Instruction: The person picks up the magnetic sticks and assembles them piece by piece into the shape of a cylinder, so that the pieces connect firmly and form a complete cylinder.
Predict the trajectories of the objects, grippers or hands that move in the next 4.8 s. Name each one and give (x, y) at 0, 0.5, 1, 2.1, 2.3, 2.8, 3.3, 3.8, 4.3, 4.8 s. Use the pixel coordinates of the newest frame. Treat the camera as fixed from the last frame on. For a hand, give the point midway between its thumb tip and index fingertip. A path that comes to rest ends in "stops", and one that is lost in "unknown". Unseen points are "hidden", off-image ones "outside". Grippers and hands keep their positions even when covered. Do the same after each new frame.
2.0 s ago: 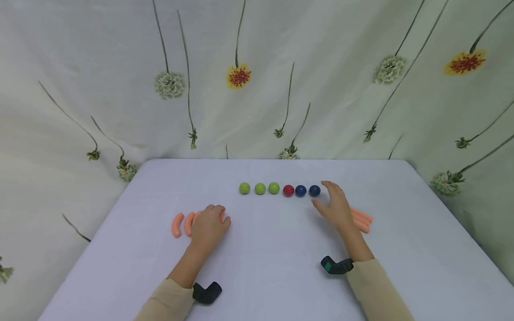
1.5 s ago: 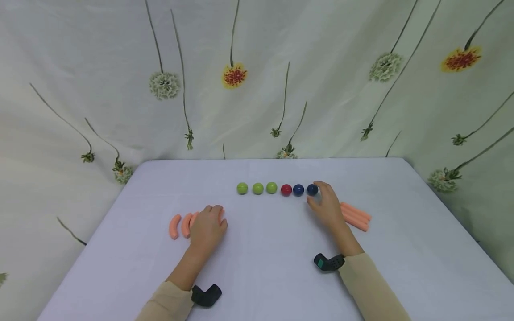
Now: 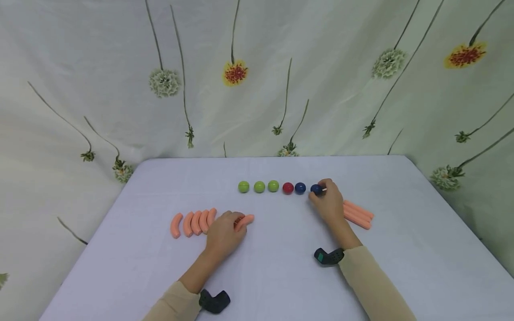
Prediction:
curved peach magnetic stick: (244, 221) (255, 216) (261, 216) (263, 219) (263, 219) (263, 219) (263, 220) (263, 219) (268, 215) (273, 209)
dark blue magnetic ball: (316, 189) (305, 196) (286, 208) (280, 217) stops
left hand: (236, 221) (247, 216) (252, 217) (254, 220) (254, 220) (253, 220) (254, 220) (254, 220) (258, 213) (264, 207)
right hand: (305, 189) (293, 197) (276, 208) (268, 217) stops

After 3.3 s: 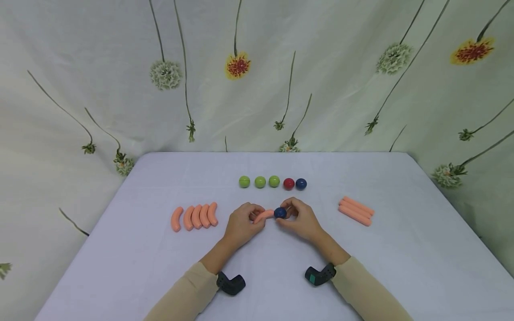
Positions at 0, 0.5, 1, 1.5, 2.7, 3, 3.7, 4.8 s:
curved peach magnetic stick: (263, 215) (264, 215) (269, 211) (274, 205) (273, 205) (271, 204) hidden (270, 204)
left hand: (254, 215) (255, 215) (259, 208) (265, 202) (261, 201) (258, 201) (215, 202) (213, 209)

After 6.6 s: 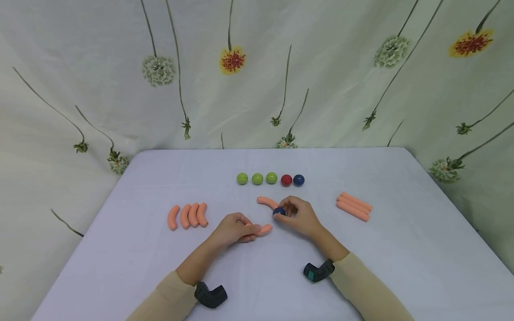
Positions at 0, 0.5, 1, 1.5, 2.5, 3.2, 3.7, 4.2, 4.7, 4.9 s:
curved peach magnetic stick: (267, 202) (267, 201) (268, 201) (268, 201) (259, 213) (261, 222) (251, 216) (251, 217) (261, 238) (261, 240)
dark blue magnetic ball: (279, 212) (279, 212) (279, 213) (279, 213) (275, 212) (275, 217) (262, 207) (261, 207) (261, 215) (261, 216)
curved peach magnetic stick: (261, 230) (271, 230) (271, 228) (271, 228) (286, 232) (293, 229) (278, 210) stops
left hand: (247, 227) (257, 228) (257, 227) (258, 228) (252, 210) (254, 222) (242, 215) (243, 220) (252, 213) (255, 213)

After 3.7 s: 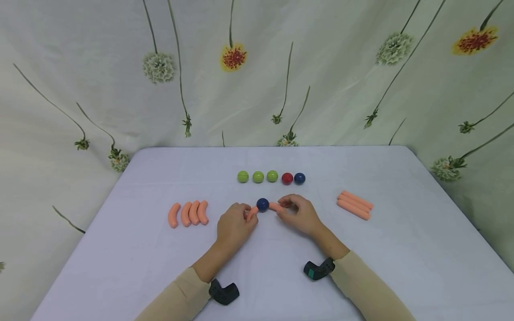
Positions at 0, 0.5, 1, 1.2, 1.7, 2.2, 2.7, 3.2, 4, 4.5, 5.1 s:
curved peach magnetic stick: (251, 214) (252, 215) (261, 236) (262, 238) (266, 236) stops
dark blue magnetic ball: (263, 205) (262, 206) (262, 213) (261, 214) (257, 214) stops
dark blue magnetic ball: (300, 178) (300, 178) (300, 178) (300, 178) (300, 178) (300, 178) (300, 178) (300, 178) (305, 177) (296, 191) (287, 202)
left hand: (243, 213) (243, 218) (253, 211) stops
right hand: (267, 207) (269, 207) (269, 206) (269, 206) (270, 204) (276, 199) (287, 181) (289, 177) (293, 177) (285, 190) (276, 203)

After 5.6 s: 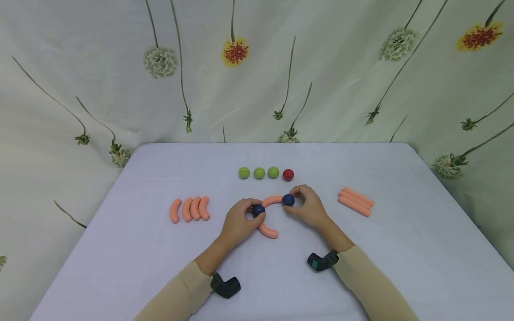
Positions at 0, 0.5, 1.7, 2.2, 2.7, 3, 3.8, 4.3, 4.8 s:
curved peach magnetic stick: (267, 232) (268, 233) (275, 237) (278, 237) (278, 237) stops
dark blue magnetic ball: (258, 210) (256, 213) (260, 223) stops
dark blue magnetic ball: (288, 201) (284, 199) (281, 199) (281, 199) (280, 198) (279, 197) (278, 197) (276, 196) (274, 196)
red magnetic ball: (288, 175) (288, 175) (288, 175) (288, 175) (288, 175) (288, 175) (290, 174) (295, 182) (293, 198)
right hand: (277, 201) (274, 199) (271, 199) (272, 197) (287, 181) (285, 177) (279, 174) (283, 182) (282, 198)

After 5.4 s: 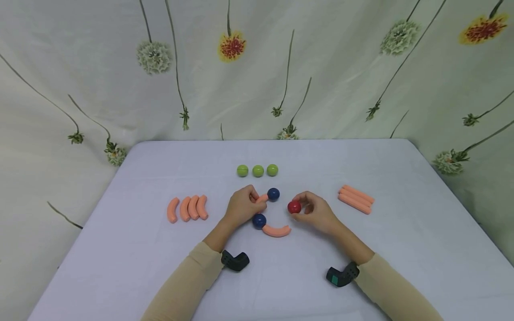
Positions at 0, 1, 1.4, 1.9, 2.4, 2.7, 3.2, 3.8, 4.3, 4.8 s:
curved peach magnetic stick: (276, 232) (277, 231) (278, 230) (282, 231) (289, 229) (290, 228) (290, 223) (289, 209) (285, 202) (283, 200)
dark blue magnetic ball: (259, 221) (258, 220) (259, 221) (263, 223) (271, 232) (271, 232) (275, 234) (287, 224) (293, 219) (293, 216)
curved peach magnetic stick: (261, 200) (261, 199) (261, 199) (261, 202) (260, 223) (259, 222) (258, 229) (270, 234) (281, 234) (281, 233)
dark blue magnetic ball: (273, 194) (273, 194) (273, 194) (270, 194) (265, 200) (260, 200) (253, 209) (251, 220) (260, 231) (262, 229)
red magnetic ball: (294, 207) (295, 220) (295, 219) (297, 216) (295, 209) (295, 208) (288, 205) (277, 195) (270, 196) (269, 196)
left hand: (251, 202) (251, 202) (252, 200) (259, 192) (260, 200) (256, 200) (248, 208) (249, 222) (257, 233) (259, 232)
right hand: (283, 208) (282, 221) (282, 220) (283, 218) (284, 208) (286, 206) (283, 219) (276, 202) (271, 198) (278, 216)

